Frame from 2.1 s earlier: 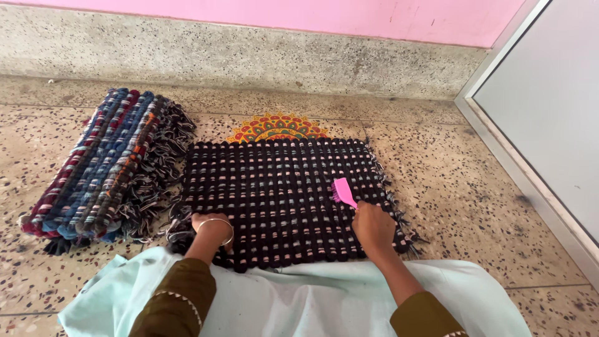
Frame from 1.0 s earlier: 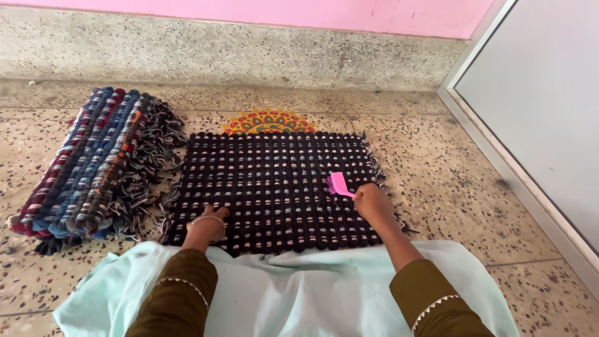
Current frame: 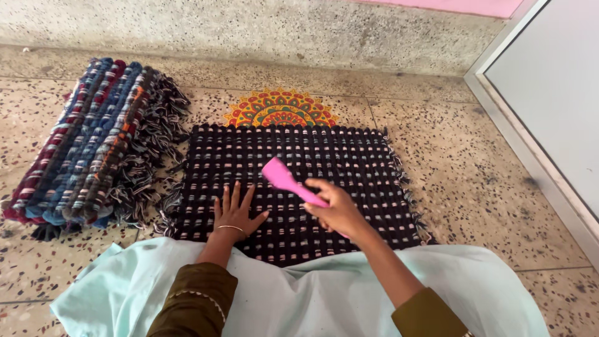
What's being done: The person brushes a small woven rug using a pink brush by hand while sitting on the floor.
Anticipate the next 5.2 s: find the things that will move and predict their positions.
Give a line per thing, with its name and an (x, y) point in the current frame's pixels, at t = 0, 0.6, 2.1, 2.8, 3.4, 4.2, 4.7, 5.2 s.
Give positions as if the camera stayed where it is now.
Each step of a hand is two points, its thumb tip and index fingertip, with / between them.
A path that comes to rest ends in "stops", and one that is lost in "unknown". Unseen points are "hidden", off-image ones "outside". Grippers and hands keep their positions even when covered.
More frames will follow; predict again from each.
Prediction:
pink long-handled brush: (298, 189) (297, 195) (338, 204) (359, 222) (351, 242) (417, 205) (355, 204) (351, 211)
left hand: (264, 212)/(249, 183) (273, 225)/(248, 188) (269, 237)/(244, 189) (269, 251)/(251, 191) unknown
right hand: (310, 207)/(311, 185) (321, 204)/(318, 200) (354, 214)/(353, 209) (380, 231)/(377, 223) (378, 250)/(372, 240) (429, 213)/(426, 205) (378, 213)/(374, 205) (381, 221)/(376, 209)

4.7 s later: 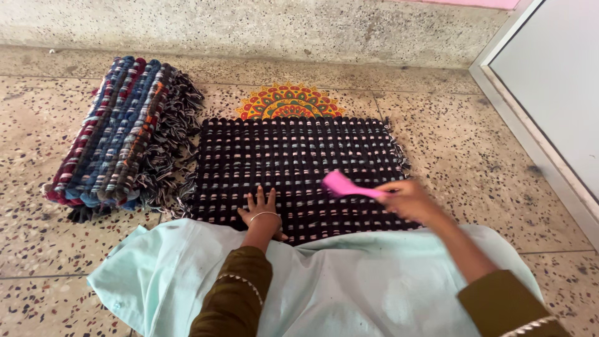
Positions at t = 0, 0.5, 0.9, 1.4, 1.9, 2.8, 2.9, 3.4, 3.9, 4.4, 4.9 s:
pink long-handled brush: (360, 191) (357, 197) (447, 178) (381, 180) (343, 186) (421, 188) (436, 187) (409, 193) (368, 213) (470, 182) (443, 197)
left hand: (285, 240)/(272, 188) (331, 231)/(308, 190) (337, 236)/(308, 193) (335, 236)/(305, 192) (335, 235)/(306, 192) (332, 240)/(304, 188) (333, 239)/(305, 187) unknown
right hand: (382, 199)/(379, 192) (385, 206)/(381, 196) (455, 189)/(453, 183) (395, 194)/(389, 184) (372, 200)/(364, 188) (439, 200)/(430, 188) (446, 195)/(439, 188) (430, 205)/(420, 194) (404, 225)/(390, 209) (481, 200)/(475, 190) (464, 210)/(455, 197)

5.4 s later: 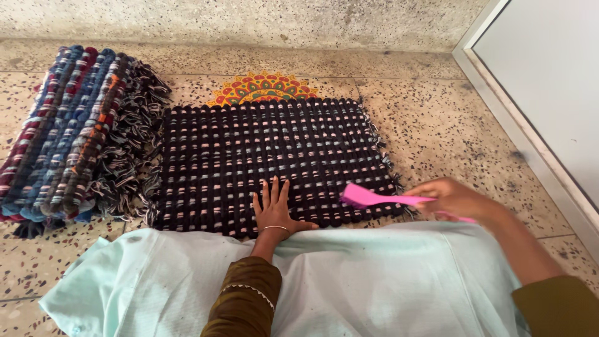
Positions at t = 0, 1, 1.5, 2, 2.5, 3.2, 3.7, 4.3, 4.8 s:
pink long-handled brush: (395, 198) (456, 176) (423, 183) (371, 194) (353, 178) (346, 172) (398, 157) (386, 159) (361, 165)
left hand: (317, 232)/(286, 181) (316, 233)/(286, 182) (315, 234)/(285, 182) (312, 238)/(284, 186) (312, 240)/(286, 193) (311, 237)/(281, 190) (302, 228)/(284, 192) (303, 225)/(285, 175) unknown
right hand: (420, 211)/(407, 198) (470, 196)/(462, 181) (445, 192)/(436, 182) (396, 201)/(385, 191) (378, 190)/(369, 179) (371, 186)/(364, 173) (401, 173)/(397, 162) (394, 170)/(394, 159) (372, 177)/(367, 168)

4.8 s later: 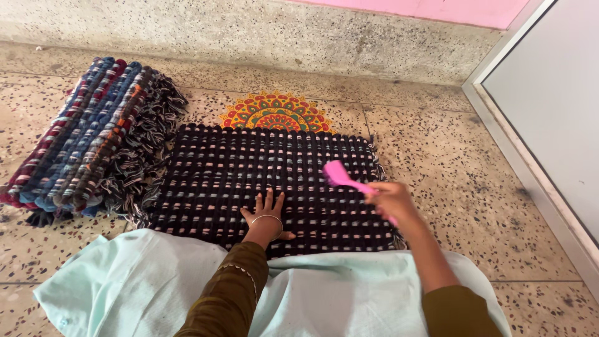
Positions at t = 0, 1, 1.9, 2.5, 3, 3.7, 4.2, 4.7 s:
pink long-handled brush: (358, 185) (352, 175) (401, 179) (395, 176) (339, 180) (364, 172) (333, 183) (338, 177)
right hand: (367, 199)/(364, 189) (365, 195)/(364, 181) (405, 192)/(403, 182) (397, 192)/(396, 179) (357, 202)/(353, 184) (373, 191)/(373, 179) (351, 201)/(347, 185) (355, 197)/(352, 182)

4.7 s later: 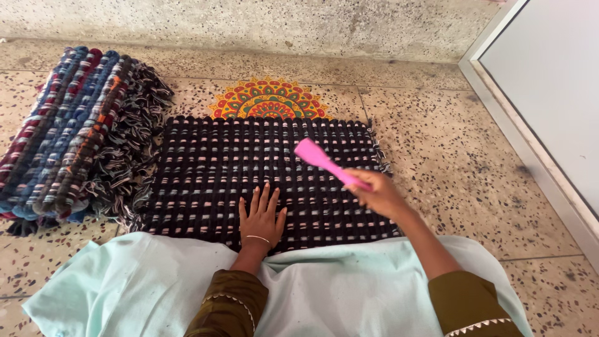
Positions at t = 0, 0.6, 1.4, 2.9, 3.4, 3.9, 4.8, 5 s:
pink long-handled brush: (334, 168) (377, 158) (386, 181) (351, 175) (384, 172) (350, 180) (405, 163) (349, 177)
right hand: (353, 188)/(349, 173) (380, 176)/(379, 164) (401, 187)/(395, 182) (370, 190)/(364, 178) (388, 185)/(385, 177) (370, 192)/(360, 183) (409, 176)/(407, 167) (375, 185)/(366, 177)

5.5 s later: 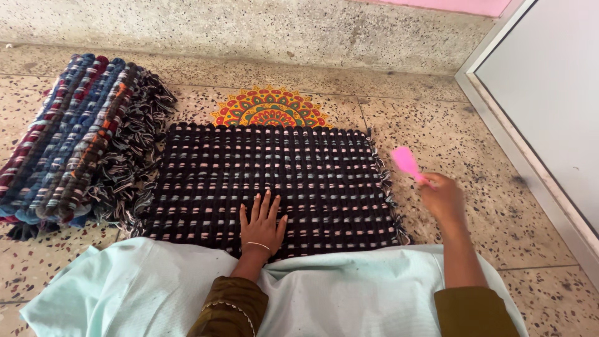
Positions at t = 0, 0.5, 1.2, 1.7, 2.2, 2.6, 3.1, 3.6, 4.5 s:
pink long-handled brush: (416, 173) (409, 186) (417, 182) (408, 182) (408, 179) (343, 181) (377, 175) (244, 190) (326, 167)
right hand: (420, 188)/(418, 177) (423, 192)/(420, 188) (424, 191)/(421, 185) (415, 190)/(413, 187) (411, 190)/(413, 183) (364, 195)/(359, 183) (381, 184)/(382, 175) (270, 204)/(268, 188) (316, 180)/(316, 175)

